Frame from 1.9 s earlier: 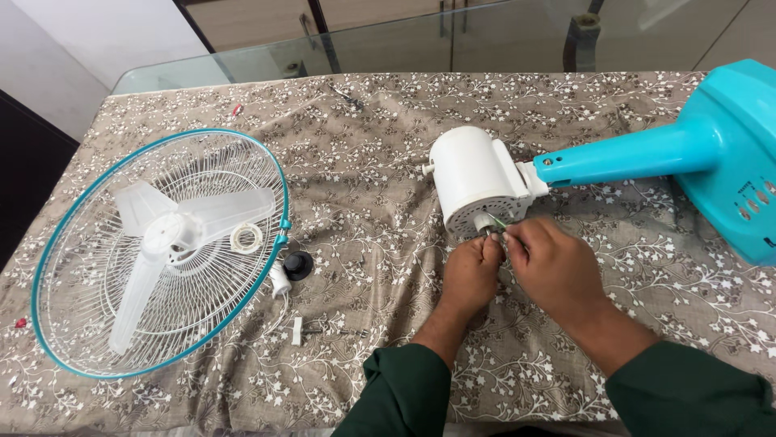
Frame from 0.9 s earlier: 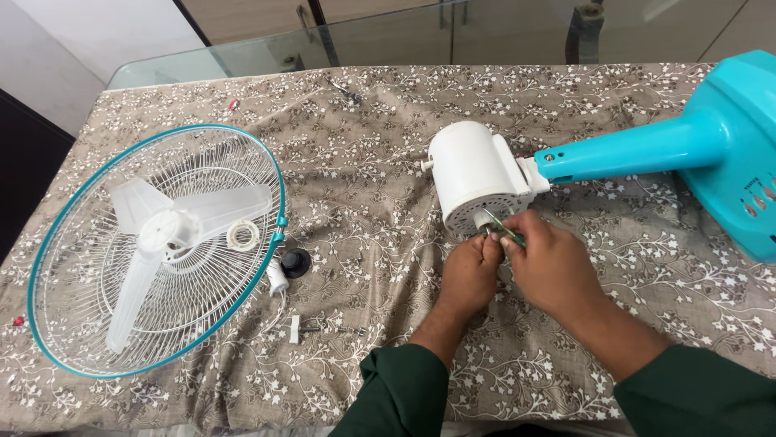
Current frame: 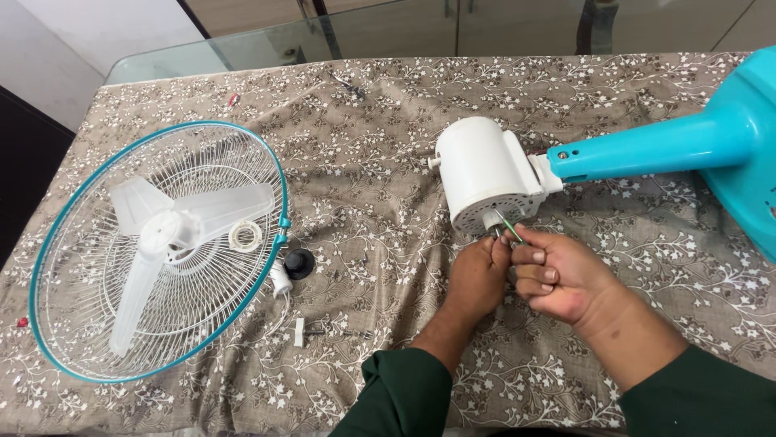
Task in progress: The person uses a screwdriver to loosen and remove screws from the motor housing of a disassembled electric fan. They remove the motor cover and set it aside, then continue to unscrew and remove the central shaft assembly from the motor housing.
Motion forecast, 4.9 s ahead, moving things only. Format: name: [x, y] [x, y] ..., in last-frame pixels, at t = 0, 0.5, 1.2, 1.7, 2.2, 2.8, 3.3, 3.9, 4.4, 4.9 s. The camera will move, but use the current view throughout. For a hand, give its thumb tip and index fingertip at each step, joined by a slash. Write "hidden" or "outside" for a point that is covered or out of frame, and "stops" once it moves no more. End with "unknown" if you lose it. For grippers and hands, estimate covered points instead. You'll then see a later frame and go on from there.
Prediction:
green-handled screwdriver: [514, 234] [537, 246] [525, 238] [532, 235] [528, 242] [525, 228] [530, 239] [524, 228] [535, 247] [525, 229]
right hand: [519, 227]/[512, 239] [534, 257]/[541, 242] [530, 246]/[524, 251] [531, 242]/[541, 241] [534, 234]/[529, 244] [532, 243]/[541, 241] [537, 231]/[532, 239] [529, 240]/[539, 240] [537, 235]/[531, 244] [533, 242]/[538, 235]

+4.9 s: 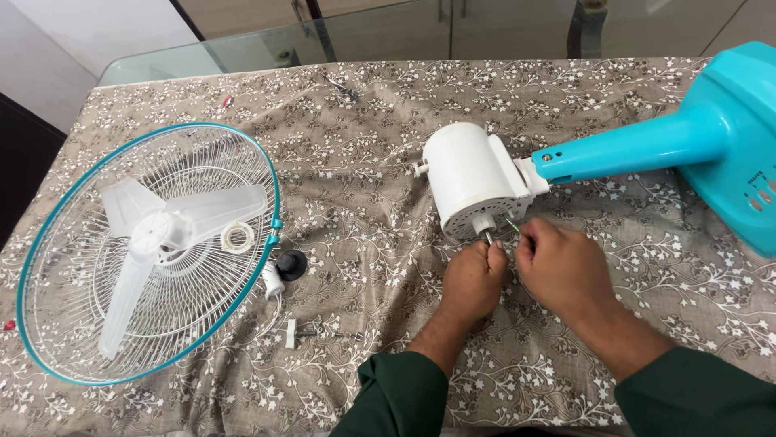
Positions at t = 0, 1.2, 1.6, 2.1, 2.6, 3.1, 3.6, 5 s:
green-handled screwdriver: [517, 229] [516, 231] [524, 237] [518, 231] [528, 245] [520, 252] [513, 247] [510, 246]
right hand: [525, 242]/[530, 235] [522, 240]/[525, 237] [528, 244]/[532, 243] [522, 244]/[529, 237] [530, 237]/[532, 246] [515, 258]/[515, 234] [510, 258]/[508, 240] [515, 242]/[512, 244]

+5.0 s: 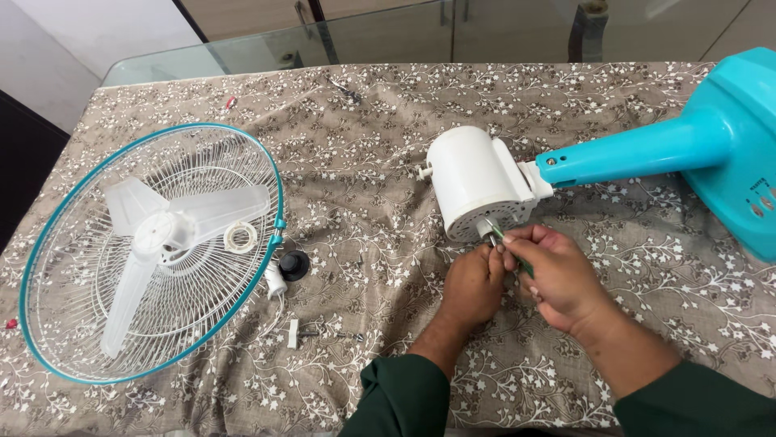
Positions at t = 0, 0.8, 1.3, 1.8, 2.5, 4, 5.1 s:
green-handled screwdriver: [510, 246] [529, 267] [532, 273] [536, 268] hidden [554, 185] [578, 225]
teal fan body with white motor housing: [627, 152] [638, 152] [647, 151] [643, 128] [631, 118] [644, 135] [672, 164]
left hand: [500, 250]/[500, 266] [481, 264]/[469, 236] [510, 259]/[528, 204] [508, 195]/[505, 139] [513, 178]/[505, 111] [514, 211]/[507, 136] [511, 242]/[537, 260]
right hand: [515, 242]/[512, 244] [525, 281]/[528, 259] [525, 282]/[528, 263] [530, 278]/[526, 262] [537, 242]/[532, 265] [521, 207]/[539, 205] [543, 245]/[561, 249]

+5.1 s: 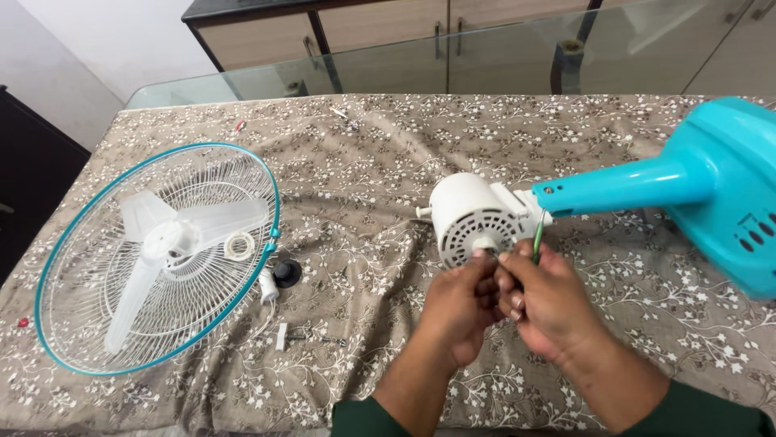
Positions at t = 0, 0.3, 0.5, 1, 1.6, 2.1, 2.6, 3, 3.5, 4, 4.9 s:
green-handled screwdriver: [537, 240] [527, 252] [530, 261] [514, 218] [512, 219] [521, 219] [528, 206] [536, 206] [553, 234] [532, 283] [536, 284]
left hand: [477, 255]/[500, 272] [489, 253]/[501, 284] [487, 261]/[501, 284] [502, 262]/[507, 284] [501, 264]/[506, 285] [503, 265]/[505, 285] [504, 264]/[509, 282] [502, 262]/[511, 278] stops
right hand: [507, 258]/[523, 262] [499, 274]/[511, 276] [499, 280]/[520, 285] [481, 247]/[503, 206] [477, 244]/[502, 206] [481, 241]/[509, 208] [482, 239]/[509, 204] [485, 237]/[526, 221] [546, 249]/[549, 247] [531, 303]/[527, 265] [530, 296]/[529, 266]

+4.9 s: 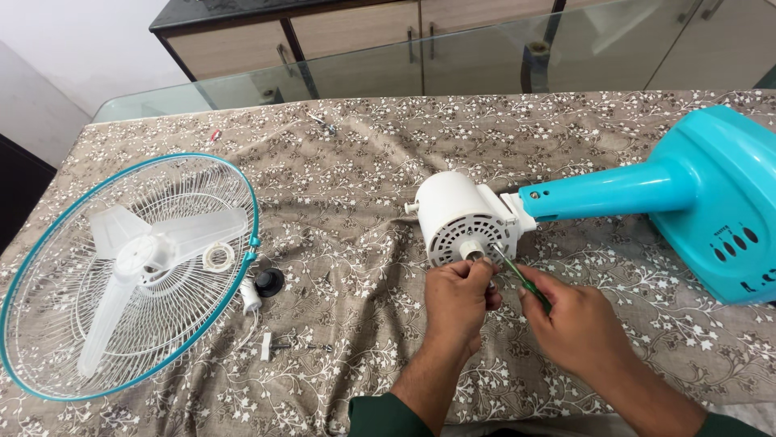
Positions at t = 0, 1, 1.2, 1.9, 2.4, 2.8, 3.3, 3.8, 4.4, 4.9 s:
green-handled screwdriver: [525, 282] [515, 278] [511, 283] [508, 276] [510, 268] [532, 279] [513, 271] [499, 261] [506, 258] [507, 264]
left hand: [487, 260]/[498, 274] [489, 264]/[498, 277] [489, 263]/[497, 276] [493, 268]/[501, 284] [498, 273]/[507, 287] [496, 269]/[505, 284] [496, 272]/[504, 286] [497, 273]/[502, 290] stops
right hand: [520, 294]/[518, 264] [524, 272]/[520, 289] [512, 272]/[510, 288] [510, 281]/[510, 285] [518, 272]/[515, 287] [532, 270]/[519, 275] [507, 278]/[506, 257] [508, 273]/[507, 259] [511, 269]/[519, 264] [513, 255]/[514, 267]

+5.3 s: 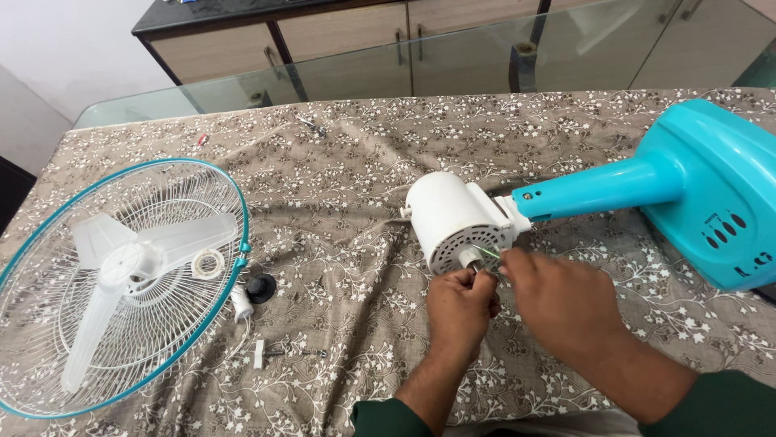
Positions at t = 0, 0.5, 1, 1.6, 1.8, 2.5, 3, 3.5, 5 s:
green-handled screwdriver: [493, 256] [486, 259] [511, 274] [516, 282] [516, 279] [506, 271] [507, 273] stops
right hand: [512, 275]/[513, 260] [491, 260]/[492, 272] [514, 268]/[508, 270] [516, 292]/[521, 280] [516, 290]/[521, 277] [517, 275]/[518, 279] [511, 283]/[520, 285] [514, 283]/[523, 292] [512, 284]/[516, 288]

